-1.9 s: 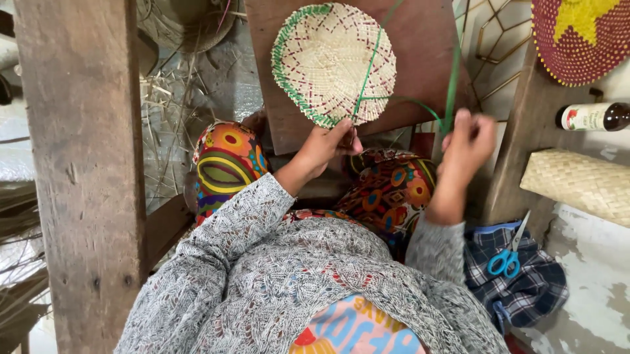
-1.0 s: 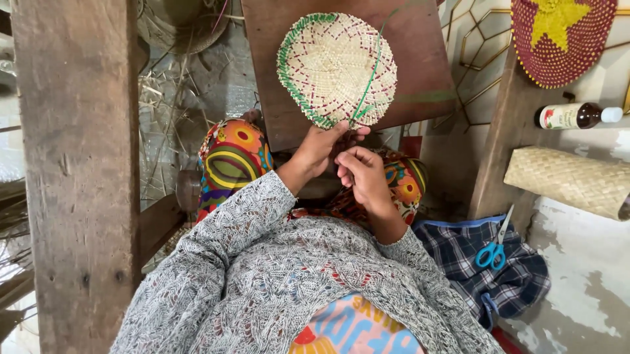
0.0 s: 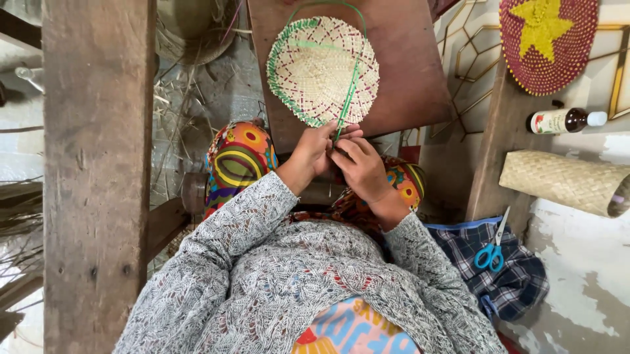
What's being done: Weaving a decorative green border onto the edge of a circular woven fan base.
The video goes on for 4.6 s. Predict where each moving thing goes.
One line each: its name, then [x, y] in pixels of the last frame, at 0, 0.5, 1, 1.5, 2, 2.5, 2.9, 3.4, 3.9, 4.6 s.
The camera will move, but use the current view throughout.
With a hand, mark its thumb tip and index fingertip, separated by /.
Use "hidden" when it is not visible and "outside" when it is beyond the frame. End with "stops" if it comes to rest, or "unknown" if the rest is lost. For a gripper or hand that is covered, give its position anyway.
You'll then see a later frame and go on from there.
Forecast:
round cream woven fan base: [323, 72] [326, 66] [327, 64] [333, 65] stops
long green weaving strip: [349, 95] [349, 120] [345, 113] [343, 137] [343, 132] stops
left hand: [338, 120]/[353, 125] [337, 115]/[348, 117] [339, 112]/[353, 118] [351, 118]/[351, 119] [350, 117]/[350, 112] [349, 117]/[348, 113] [349, 119]/[349, 113] [351, 119]/[354, 117] [353, 121]/[357, 119] [351, 114]/[351, 109]
right hand: [337, 148]/[330, 149] [295, 234]/[289, 230] [336, 156]/[333, 152] [337, 147]/[339, 145] [340, 149]/[340, 142] [339, 154]/[340, 144] [341, 153]/[343, 143] [341, 145]/[343, 136] [345, 146]/[345, 137] [346, 156]/[349, 150]

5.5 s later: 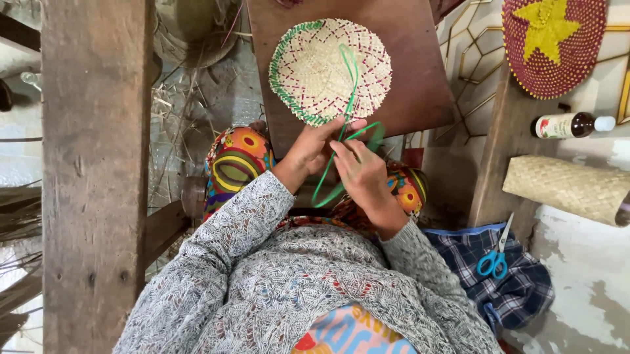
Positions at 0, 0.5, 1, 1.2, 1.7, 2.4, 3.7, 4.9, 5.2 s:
long green weaving strip: [335, 152] [403, 146] [410, 152] [418, 138] [448, 114] [408, 234] [440, 175] [398, 245] [398, 245]
left hand: [342, 118]/[344, 115] [348, 120]/[345, 116] [344, 120]/[343, 116] [345, 122]/[344, 116] [347, 129]/[341, 121] [362, 130]/[354, 115] [347, 124]/[340, 119] [352, 136]/[346, 129] [355, 131]/[350, 127]
right hand: [337, 154]/[332, 143] [321, 164]/[316, 155] [340, 152]/[331, 148] [339, 149]/[329, 148] [320, 188]/[308, 185] [357, 129]/[358, 125] [318, 158]/[320, 158] [359, 122]/[359, 123] [360, 124]/[362, 124]

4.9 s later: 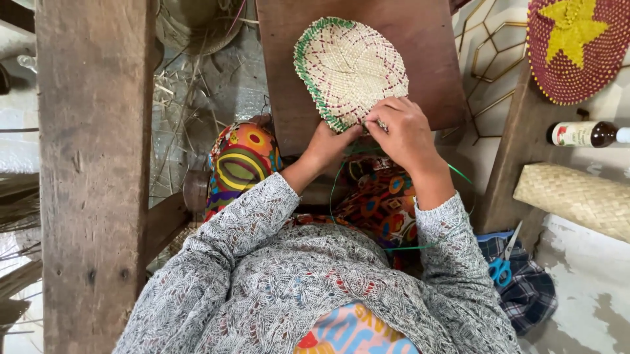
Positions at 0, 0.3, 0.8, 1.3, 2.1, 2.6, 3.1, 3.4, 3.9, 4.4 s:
long green weaving strip: [404, 248] [403, 248] [404, 245] [404, 244] [398, 239] [399, 238] [448, 168] [454, 179] [345, 253] [354, 264]
left hand: [360, 134]/[354, 126] [364, 128]/[359, 124] [357, 130]/[352, 127] [365, 128]/[357, 125] [362, 119]/[353, 111] [352, 123]/[344, 124] [352, 114]/[348, 116] [358, 117]/[352, 120] [357, 125]/[350, 119] [359, 123]/[353, 114]
right hand: [370, 120]/[370, 121] [371, 122]/[373, 123] [371, 124]/[371, 119] [373, 122]/[373, 125] [367, 112]/[365, 113] [363, 116]/[365, 117] [353, 131]/[355, 134] [332, 152]/[334, 155] [321, 167]/[323, 168] [316, 176]/[316, 177]

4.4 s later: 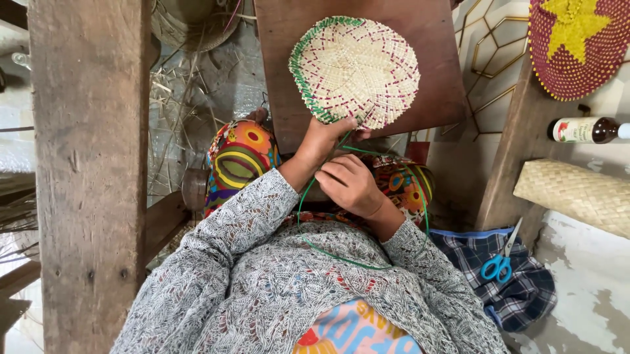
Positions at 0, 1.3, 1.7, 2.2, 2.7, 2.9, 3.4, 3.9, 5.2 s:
round cream woven fan base: [354, 72] [360, 73] [346, 64] [351, 68] [353, 72] [340, 59] [324, 54] [338, 62] [348, 67]
long green weaving strip: [354, 263] [395, 238] [389, 247] [422, 173] [421, 175] [427, 179] [378, 197] [325, 144] [325, 168]
left hand: [359, 120]/[353, 112] [355, 137]/[351, 137] [358, 122]/[350, 116] [359, 118]/[350, 109] [358, 123]/[351, 113] [355, 106]/[347, 96] [341, 96]/[335, 88] [349, 112]/[344, 110] [353, 118]/[352, 115]
right hand: [316, 175]/[316, 175] [368, 133]/[368, 131] [366, 126]/[364, 124] [328, 158]/[327, 158] [312, 180]/[312, 181] [314, 191]/[305, 186] [409, 221]/[404, 219] [361, 110]/[358, 103] [360, 120]/[366, 117]

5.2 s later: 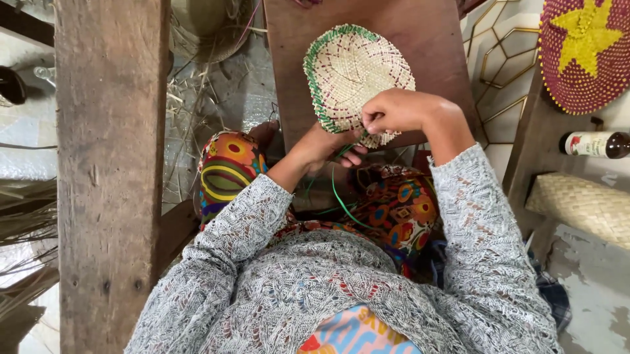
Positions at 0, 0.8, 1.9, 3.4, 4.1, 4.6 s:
round cream woven fan base: [358, 84] [360, 87] [352, 81] [354, 83] [360, 90] [367, 99]
long green weaving strip: [335, 182] hidden [372, 115] [340, 161] [343, 157] [373, 143]
left hand: [362, 134]/[361, 130] [357, 132]/[361, 135] [356, 131]/[351, 121] [357, 133]/[352, 119] [361, 139]/[356, 124] [365, 144]/[359, 130]

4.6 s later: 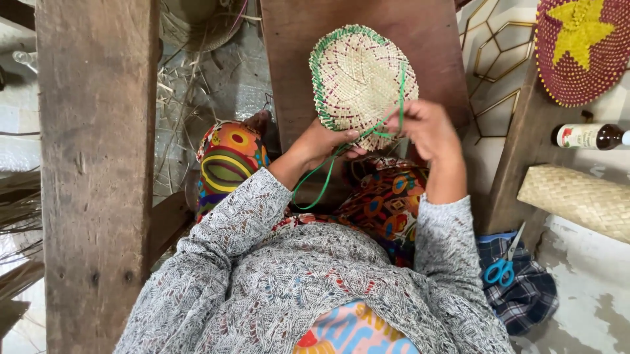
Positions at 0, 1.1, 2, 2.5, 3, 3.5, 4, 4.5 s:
round cream woven fan base: [363, 87] [366, 83] [341, 60] [338, 61] [346, 58] [357, 62] [361, 64] [363, 67]
long green weaving strip: [369, 132] [376, 125] [372, 91] [367, 97] [365, 105] [380, 109] [381, 111] [384, 112]
left hand: [361, 133]/[354, 118] [361, 131]/[360, 122] [350, 108]/[345, 107] [353, 121]/[348, 111] [344, 121]/[342, 124] [351, 116]/[348, 122] [357, 121]/[357, 126] [358, 124]/[361, 132]
right hand: [387, 126]/[393, 120] [395, 108]/[395, 102] [350, 130]/[355, 126] [357, 124]/[357, 122] [355, 122]/[354, 122] [385, 95]/[389, 94] [380, 81]/[387, 83] [400, 64]/[412, 74]

